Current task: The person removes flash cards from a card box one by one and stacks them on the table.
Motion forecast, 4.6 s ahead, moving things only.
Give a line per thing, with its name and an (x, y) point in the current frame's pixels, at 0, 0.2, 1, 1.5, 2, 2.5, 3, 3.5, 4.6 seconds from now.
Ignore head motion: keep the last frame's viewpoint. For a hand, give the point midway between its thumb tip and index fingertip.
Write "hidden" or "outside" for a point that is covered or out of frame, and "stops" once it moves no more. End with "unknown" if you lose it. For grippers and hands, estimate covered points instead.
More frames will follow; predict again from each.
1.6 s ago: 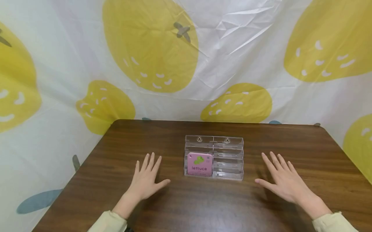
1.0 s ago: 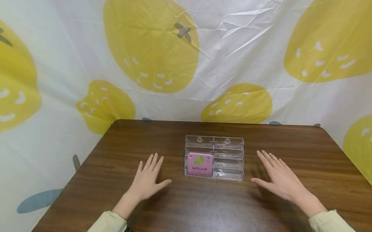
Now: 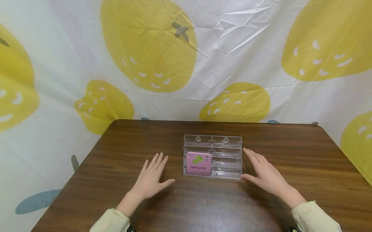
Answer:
left hand: (174, 164) (176, 164) (185, 161) (189, 158) (191, 155) (192, 153) (192, 153) (192, 153) (189, 152)

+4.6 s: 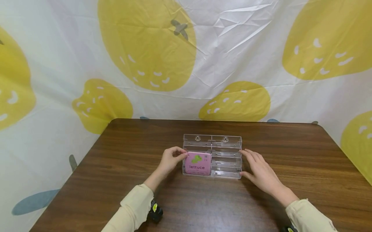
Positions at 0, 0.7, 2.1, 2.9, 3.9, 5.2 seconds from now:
pink lettuce flash card: (197, 163) (194, 159) (179, 177) (179, 191) (178, 195) (176, 197)
left hand: (189, 151) (187, 147) (176, 161) (173, 173) (173, 177) (171, 181)

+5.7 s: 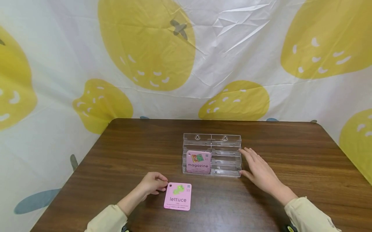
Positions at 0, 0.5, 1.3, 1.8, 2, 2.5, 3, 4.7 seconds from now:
left hand: (171, 179) (175, 168) (188, 153) (192, 151) (193, 152) (192, 151) (192, 152) (189, 149)

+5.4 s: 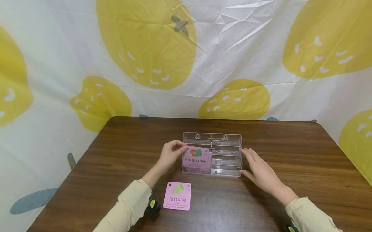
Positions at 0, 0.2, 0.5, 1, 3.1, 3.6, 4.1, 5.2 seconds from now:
pink magazine flash card: (195, 158) (195, 156) (195, 155) (190, 160) (177, 193) stops
left hand: (189, 145) (188, 144) (186, 144) (181, 149) (172, 176) (170, 178) (170, 179) (171, 168)

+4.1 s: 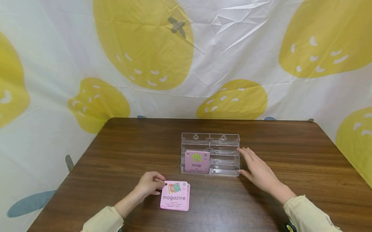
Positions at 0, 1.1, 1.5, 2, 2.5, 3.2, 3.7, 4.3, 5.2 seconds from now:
left hand: (169, 179) (170, 169) (178, 161) (186, 157) (192, 153) (193, 152) (191, 151) stops

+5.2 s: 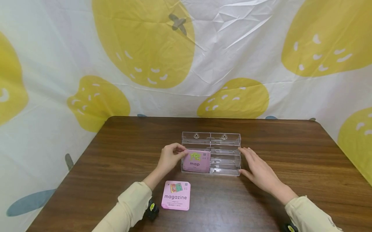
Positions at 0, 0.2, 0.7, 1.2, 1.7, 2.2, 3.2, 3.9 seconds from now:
pink map flash card: (195, 160) (195, 160) (195, 161) (195, 160) (195, 159) (197, 157) (187, 169) (179, 183)
left hand: (189, 149) (189, 149) (188, 149) (188, 149) (188, 148) (187, 146) (178, 157) (172, 167)

